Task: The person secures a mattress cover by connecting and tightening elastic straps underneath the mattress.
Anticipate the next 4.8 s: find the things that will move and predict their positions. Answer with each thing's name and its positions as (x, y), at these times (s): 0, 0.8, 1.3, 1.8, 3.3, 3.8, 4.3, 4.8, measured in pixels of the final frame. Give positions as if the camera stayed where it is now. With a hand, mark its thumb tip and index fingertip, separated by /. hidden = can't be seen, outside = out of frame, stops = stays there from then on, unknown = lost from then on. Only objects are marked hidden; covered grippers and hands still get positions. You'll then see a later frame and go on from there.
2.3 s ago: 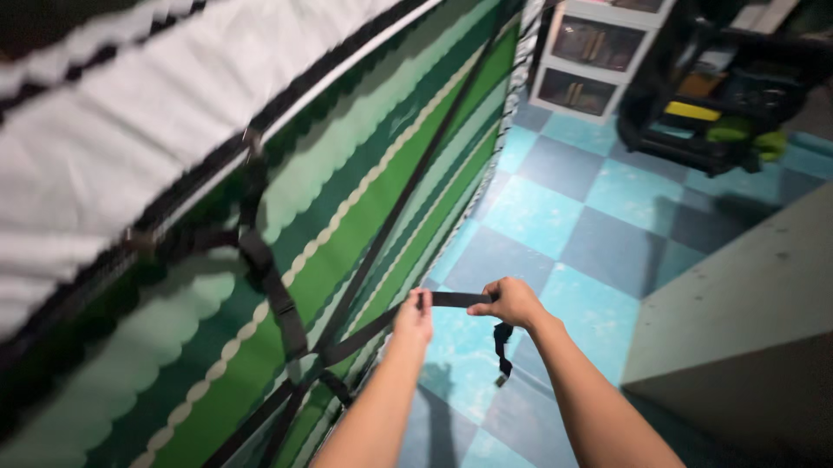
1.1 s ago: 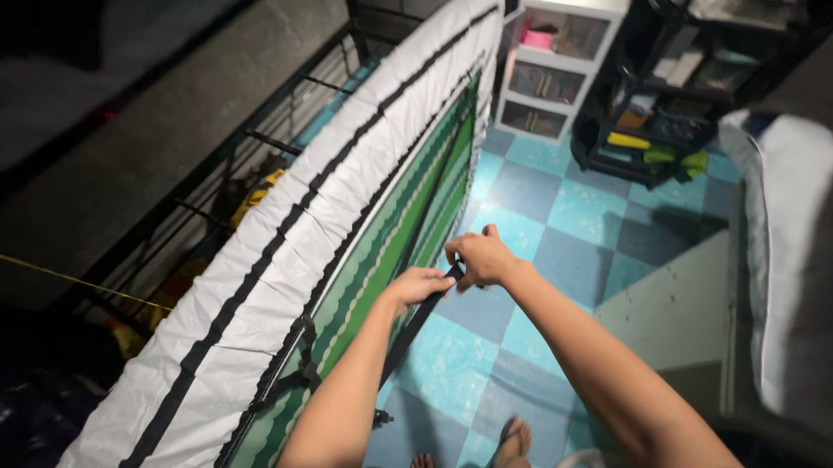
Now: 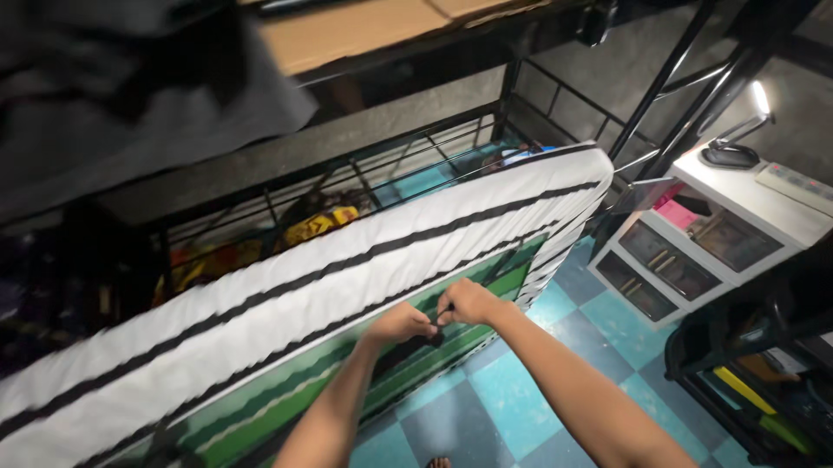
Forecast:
black elastic sheet strap harness with metal clips: (397, 354) (478, 307) (379, 359) (365, 398) (413, 355) (418, 352) (428, 348) (434, 350)
left hand: (431, 331)/(423, 336) (486, 306)/(484, 306) (484, 284)/(474, 282) (470, 308)/(466, 309) (470, 308)/(473, 305) (492, 299)/(492, 301) (508, 290)/(503, 292) (505, 299)/(501, 297)
right hand: (445, 323)/(441, 313) (503, 293)/(499, 290) (498, 270)/(493, 267) (519, 272)/(516, 273) (485, 298)/(483, 294) (507, 298)/(501, 294) stops

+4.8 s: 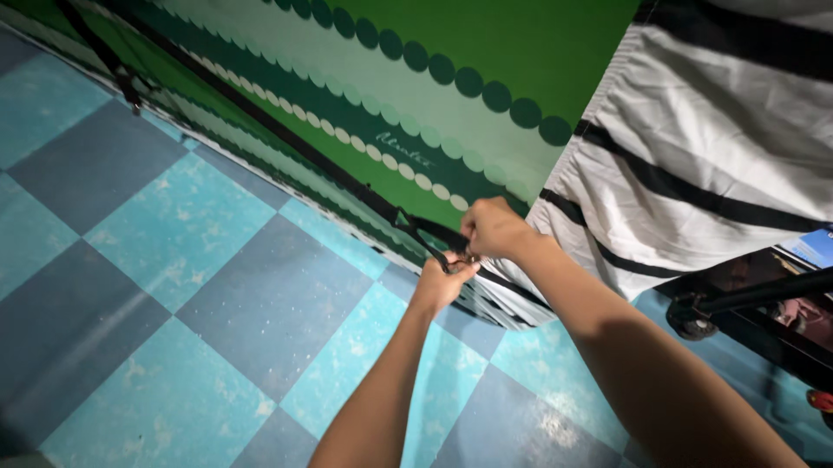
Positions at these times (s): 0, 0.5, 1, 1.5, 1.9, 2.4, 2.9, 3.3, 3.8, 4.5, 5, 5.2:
black elastic sheet strap harness with metal clips: (293, 140) (315, 158) (317, 162) (320, 171) (323, 170) (329, 170) (327, 151) (351, 138) (351, 133) (356, 131) (370, 133) (373, 139)
left hand: (477, 268)/(477, 262) (483, 269)/(478, 267) (483, 267)/(479, 267) (475, 265)/(470, 266) (470, 264)/(468, 261) (455, 250)/(448, 242) (429, 242)/(434, 244) (447, 232)/(439, 242) (444, 225)/(444, 222) (420, 259)/(423, 252) (416, 255)/(417, 251) (425, 250)/(421, 243)
right hand: (475, 247)/(470, 235) (483, 241)/(477, 233) (486, 242)/(477, 233) (473, 252)/(453, 231) (473, 268)/(467, 251) (486, 247)/(475, 245) (438, 260)/(425, 257) (446, 242)/(456, 235) (450, 240)/(456, 230) (437, 235)/(443, 229) (436, 232)/(439, 234) (437, 233)/(441, 238)

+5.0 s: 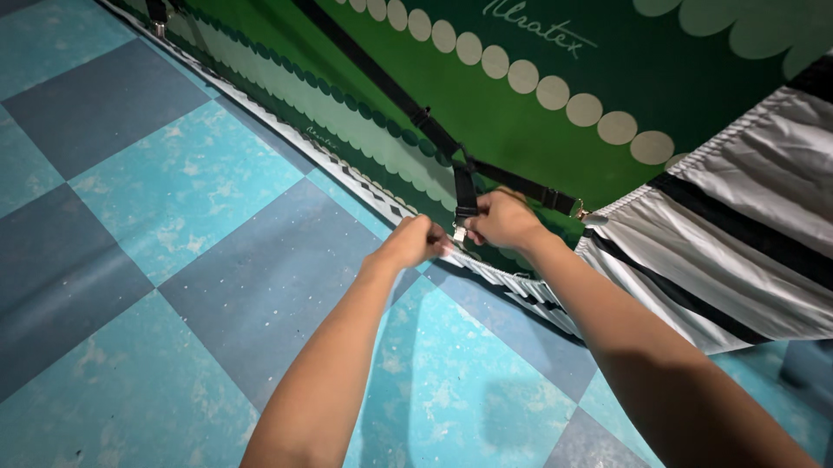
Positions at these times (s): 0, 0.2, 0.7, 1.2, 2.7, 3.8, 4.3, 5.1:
black elastic sheet strap harness with metal clips: (410, 108) (412, 116) (416, 124) (418, 128) (410, 144) outside stops
left hand: (442, 252)/(443, 247) (452, 246)/(449, 239) (451, 248)/(450, 244) (450, 245)/(449, 242) (449, 264)/(440, 247) (229, 49)/(259, 58) unknown
right hand: (469, 226)/(473, 229) (470, 228)/(474, 234) (474, 226)/(479, 217) (475, 230)/(473, 223) (462, 246)/(461, 238) (549, 68)/(550, 33) unknown

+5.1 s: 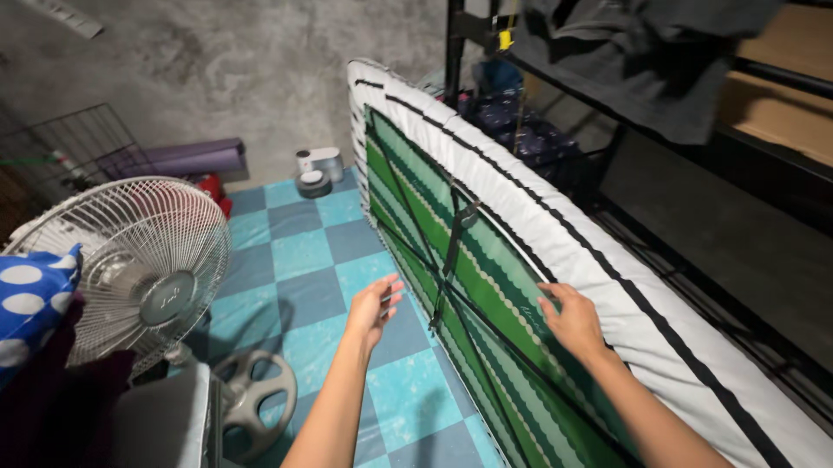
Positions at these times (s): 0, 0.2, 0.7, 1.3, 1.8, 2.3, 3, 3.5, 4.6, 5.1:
black elastic sheet strap harness with metal clips: (444, 281) (444, 281) (444, 281) (444, 281) (444, 281) (444, 281) (444, 281) (447, 305) (481, 280) (488, 279)
left hand: (385, 282)/(396, 277) (382, 262)/(392, 257) (392, 170)/(403, 170) (446, 122)/(456, 128) (484, 91)/(493, 98) (446, 145)/(448, 157) (397, 252)/(399, 262) (410, 298)/(425, 299) (416, 314)/(423, 309) (420, 314)/(421, 316)
right hand: (540, 299)/(540, 284) (536, 283)/(534, 268) (512, 204)/(515, 197) (517, 140)/(524, 136) (531, 128)/(541, 126) (421, 193)/(428, 199) (362, 265)/(369, 275) (387, 300)/(392, 306) (409, 315)/(415, 315) (413, 325)/(418, 324)

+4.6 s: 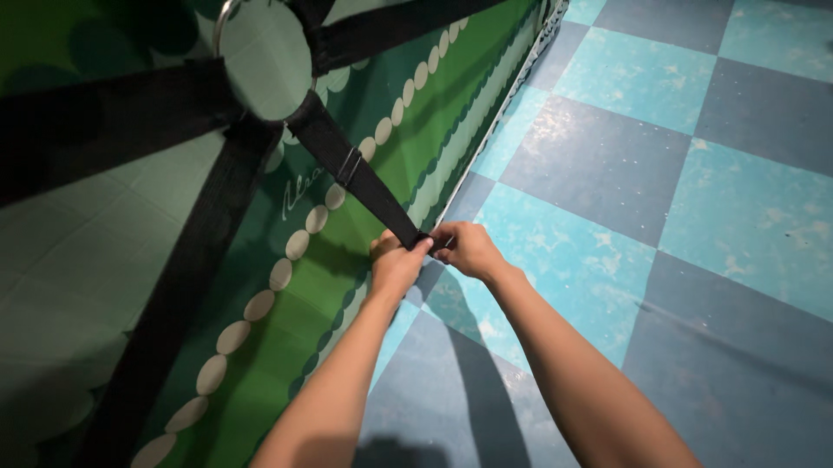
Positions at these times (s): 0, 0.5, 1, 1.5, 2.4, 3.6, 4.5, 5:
black elastic sheet strap harness with metal clips: (299, 114) (289, 107) (275, 98) (313, 96) (333, 127) (351, 125) (345, 72) (387, 60)
left hand: (427, 241)/(407, 236) (419, 242)/(419, 241) (411, 254)/(410, 250) (413, 251)/(411, 252) (414, 253)/(412, 254) (420, 251)/(415, 253) (417, 258)/(415, 269) (402, 289)/(402, 286)
right hand: (439, 254)/(432, 241) (450, 241)/(443, 232) (441, 243)/(434, 240) (442, 237)/(431, 232) (436, 233)/(425, 227) (438, 241)/(431, 227) (414, 283)/(414, 281) (421, 279)/(418, 268)

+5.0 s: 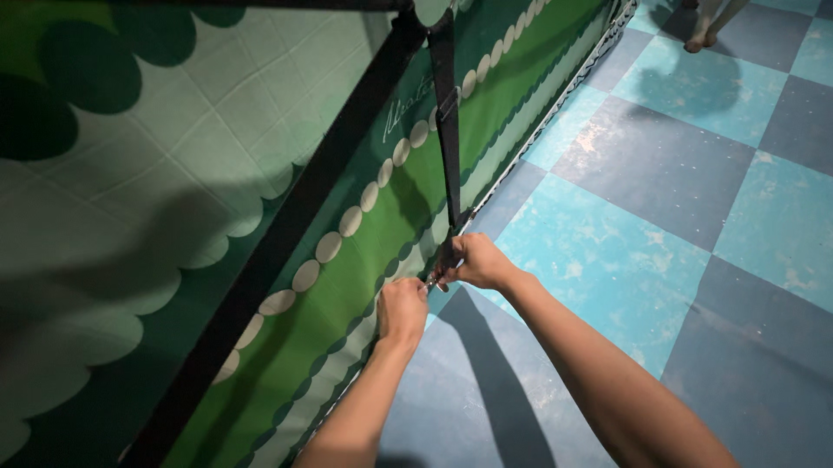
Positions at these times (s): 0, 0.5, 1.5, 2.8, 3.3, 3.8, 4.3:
black elastic sheet strap harness with metal clips: (442, 65) (438, 92) (388, 121) (376, 93) (366, 189) stops
left hand: (423, 289)/(423, 287) (420, 288)/(421, 284) (412, 286)/(414, 285) (414, 285)/(414, 285) (419, 291)/(412, 281) (420, 280)/(416, 269) (346, 342)/(356, 353)
right hand: (444, 281)/(443, 270) (442, 271)/(437, 265) (435, 269)/(433, 266) (434, 289)/(426, 274) (455, 284)/(446, 240) (510, 298)/(508, 276) (488, 373)/(488, 338)

